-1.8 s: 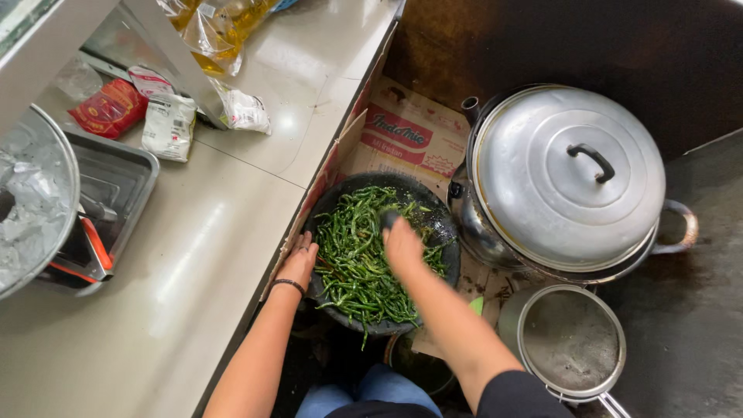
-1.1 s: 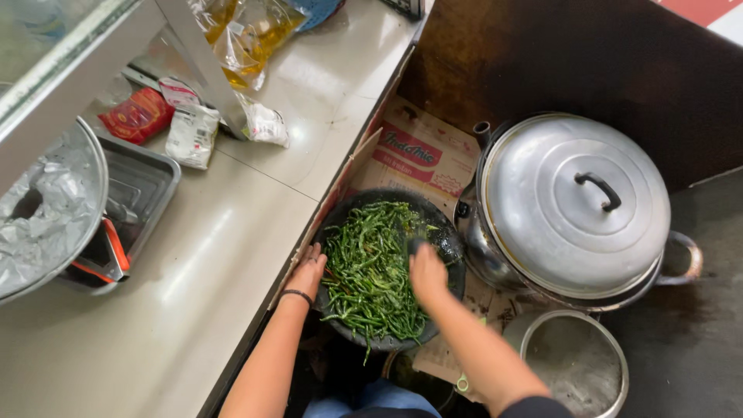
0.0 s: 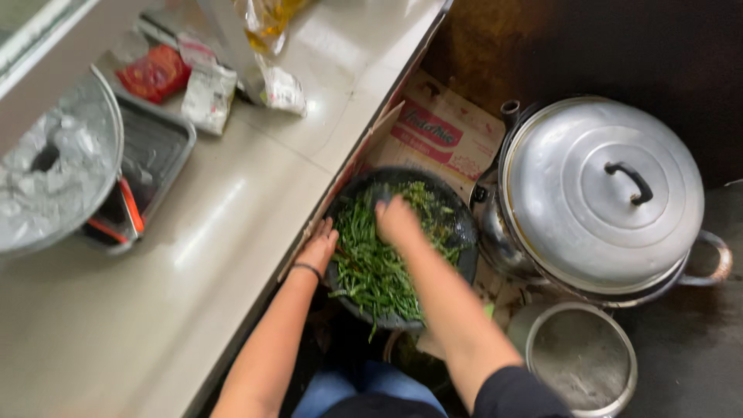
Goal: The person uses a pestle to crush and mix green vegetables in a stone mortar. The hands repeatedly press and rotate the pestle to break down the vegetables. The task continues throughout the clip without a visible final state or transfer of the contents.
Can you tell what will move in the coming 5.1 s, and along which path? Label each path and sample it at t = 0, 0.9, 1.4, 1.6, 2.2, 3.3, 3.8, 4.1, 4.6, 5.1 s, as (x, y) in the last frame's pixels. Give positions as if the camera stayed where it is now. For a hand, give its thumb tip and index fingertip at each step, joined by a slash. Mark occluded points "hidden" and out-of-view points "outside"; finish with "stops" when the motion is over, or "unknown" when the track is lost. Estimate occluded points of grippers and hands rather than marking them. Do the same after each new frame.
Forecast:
dark stone pestle: (384, 201) (384, 206) (392, 201) (376, 218) (365, 229) (388, 254) (423, 290) (405, 275) (411, 231) (401, 235)
left hand: (326, 242)/(329, 235) (327, 249)/(327, 243) (323, 251)/(328, 243) (324, 252)/(330, 240) (323, 248)/(328, 236) (321, 248)/(327, 226) (321, 253)/(326, 235) stops
right hand: (381, 207)/(399, 203) (377, 210)/(392, 214) (385, 197)/(397, 209) (368, 232)/(388, 234) (363, 235)/(384, 233) (382, 267)/(403, 262) (414, 292)/(430, 290) (402, 279)/(421, 275) (404, 238)/(422, 234) (392, 247)/(409, 246)

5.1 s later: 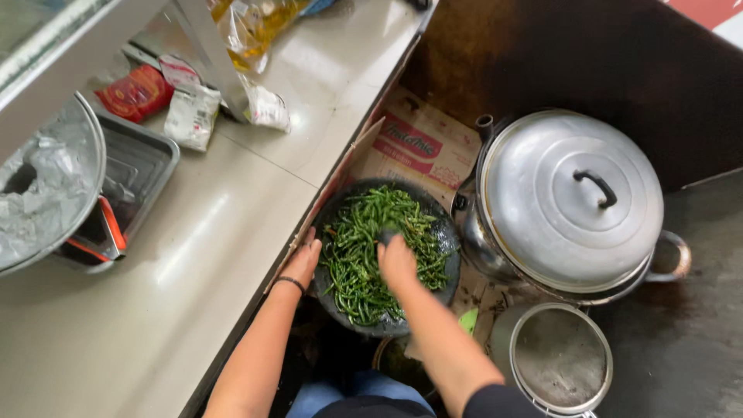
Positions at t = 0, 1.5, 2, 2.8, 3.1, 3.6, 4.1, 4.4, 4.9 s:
dark stone pestle: (387, 237) (385, 213) (386, 259) (396, 238) (401, 215) (382, 246) (406, 244) (412, 245) (395, 236)
right hand: (379, 249)/(395, 247) (381, 218)/(396, 216) (377, 260)/(393, 255) (392, 247)/(410, 243) (391, 204)/(404, 216) (380, 254)/(393, 252) (398, 250)/(416, 246) (409, 251)/(424, 249) (388, 245)/(405, 241)

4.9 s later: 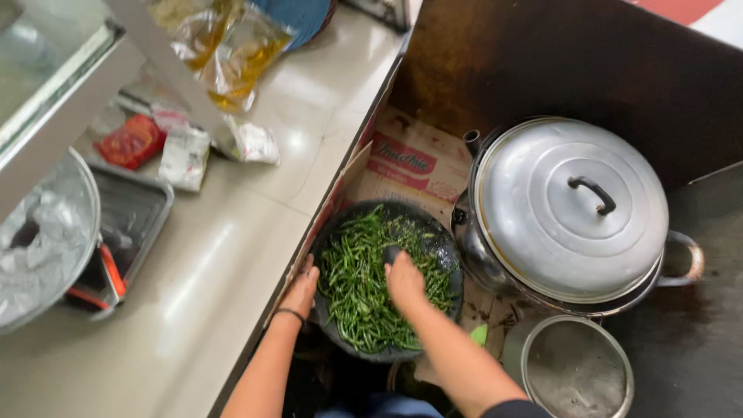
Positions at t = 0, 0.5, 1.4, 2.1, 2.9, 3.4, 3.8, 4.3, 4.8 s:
dark stone pestle: (392, 255) (374, 258) (399, 244) (361, 255) (368, 293) (393, 256) (409, 288) (407, 307) (408, 266)
left hand: (306, 296)/(312, 271) (307, 297)/(312, 273) (323, 271)/(310, 252) (308, 291)/(312, 270) (312, 294)/(314, 272) (310, 292)/(314, 264) (310, 290)/(316, 263) (319, 271)/(314, 252) (310, 294)/(313, 269)
right hand: (386, 266)/(403, 260) (369, 266)/(387, 262) (396, 238)/(411, 235) (356, 261)/(373, 258) (368, 304)/(386, 294) (394, 257)/(406, 267) (403, 296)/(419, 291) (400, 316)/(415, 306) (402, 282)/(422, 274)

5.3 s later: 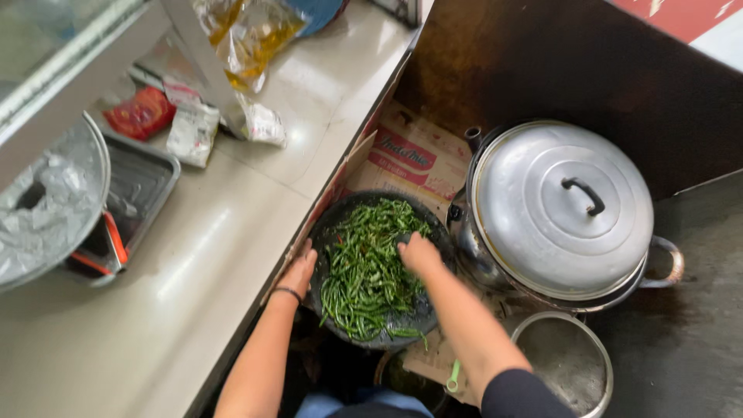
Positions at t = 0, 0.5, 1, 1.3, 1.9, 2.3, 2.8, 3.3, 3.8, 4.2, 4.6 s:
dark stone pestle: (405, 242) (413, 234) (433, 259) (416, 248) (400, 289) (413, 314) (398, 305) (383, 276) (372, 260) (365, 261) (382, 260)
left hand: (306, 283)/(311, 257) (308, 285)/(311, 257) (305, 283)/(310, 258) (304, 277)/(310, 258) (305, 277)/(312, 255) (305, 272)/(311, 252) (307, 272)/(312, 255) (305, 274)/(311, 254) (309, 268)/(314, 252) (310, 263)/(313, 248) (310, 260)/(313, 254)
right hand: (399, 244)/(415, 242) (408, 241)/(424, 236) (427, 264)/(444, 260) (415, 255)/(432, 249) (395, 285)/(413, 278) (408, 321)/(428, 314) (392, 305)/(408, 300) (374, 284)/(390, 282) (365, 265)/(384, 260) (364, 263)/(382, 265) (376, 258)/(391, 253)

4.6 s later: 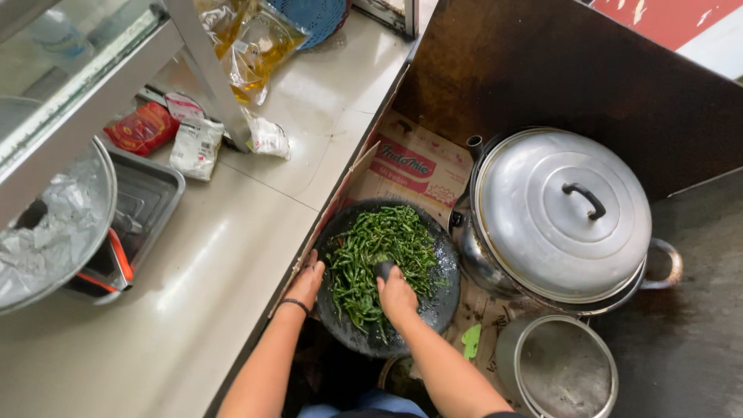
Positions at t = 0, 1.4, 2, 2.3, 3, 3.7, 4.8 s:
dark stone pestle: (384, 271) (391, 245) (420, 274) (407, 262) (399, 274) (418, 220) (400, 249)
left hand: (313, 274)/(316, 268) (311, 302)/(314, 273) (306, 299)/(314, 276) (307, 300)/(310, 273) (309, 299)/(316, 274) (309, 301)/(313, 272) (310, 294)/(316, 273)
right hand: (379, 269)/(393, 264) (386, 254)/(399, 258) (416, 277)/(432, 275) (406, 259)/(419, 261) (392, 275)/(409, 269) (415, 230)/(429, 232) (392, 258)/(407, 253)

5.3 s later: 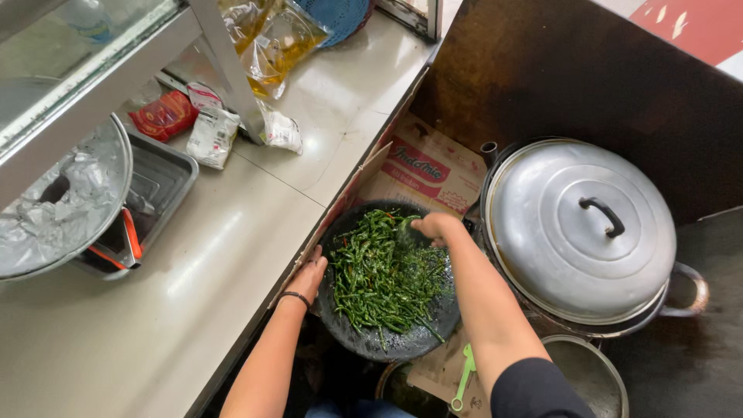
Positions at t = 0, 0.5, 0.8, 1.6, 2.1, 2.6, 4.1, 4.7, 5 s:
dark stone pestle: (413, 228) (405, 217) (397, 226) (372, 233) (385, 231) (352, 259) (350, 302) (399, 273) (395, 259)
right hand: (413, 223)/(429, 228) (402, 208)/(411, 216) (392, 232)/(398, 231) (369, 234)/(380, 234) (382, 229)/(393, 230) (350, 257)/(365, 259) (344, 307)/(362, 298) (394, 276)/(411, 281) (392, 265)/(406, 266)

